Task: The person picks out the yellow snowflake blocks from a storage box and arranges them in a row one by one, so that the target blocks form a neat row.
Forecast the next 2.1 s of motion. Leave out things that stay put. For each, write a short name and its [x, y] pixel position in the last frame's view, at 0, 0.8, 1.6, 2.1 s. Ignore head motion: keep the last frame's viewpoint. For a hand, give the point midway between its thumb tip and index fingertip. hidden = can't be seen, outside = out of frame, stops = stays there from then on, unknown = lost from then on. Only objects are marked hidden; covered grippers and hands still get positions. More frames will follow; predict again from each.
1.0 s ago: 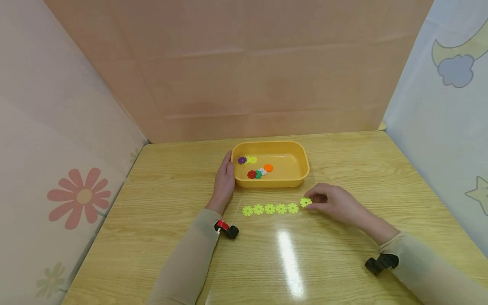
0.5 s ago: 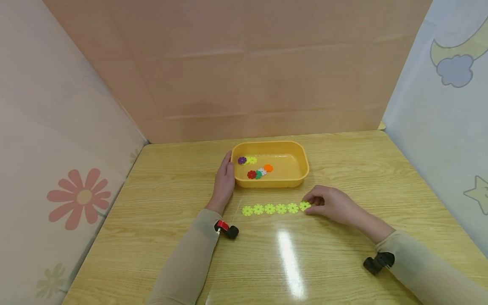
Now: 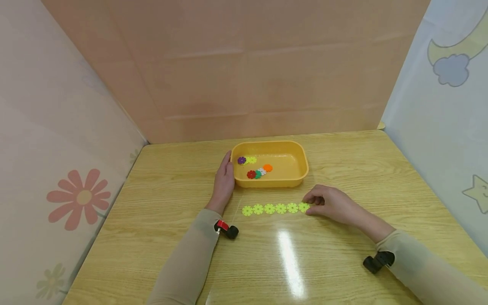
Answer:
right hand: [310, 209] [308, 192] [271, 162] [257, 160]

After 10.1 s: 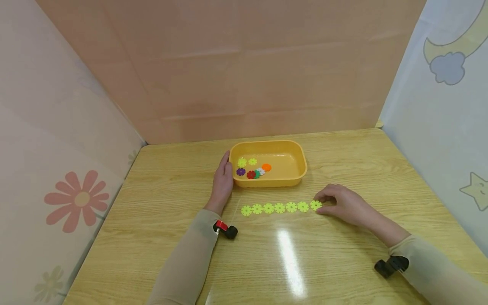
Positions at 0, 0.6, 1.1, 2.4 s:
right hand: [320, 208] [321, 205] [310, 181] [261, 158]

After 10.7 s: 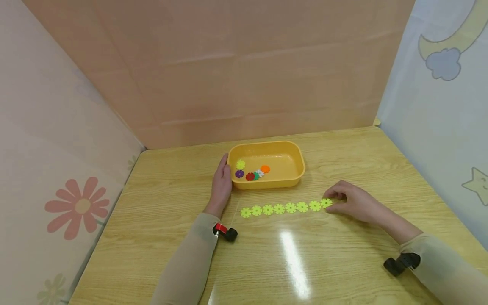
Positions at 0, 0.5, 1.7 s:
right hand: [330, 206] [330, 205] [275, 168]

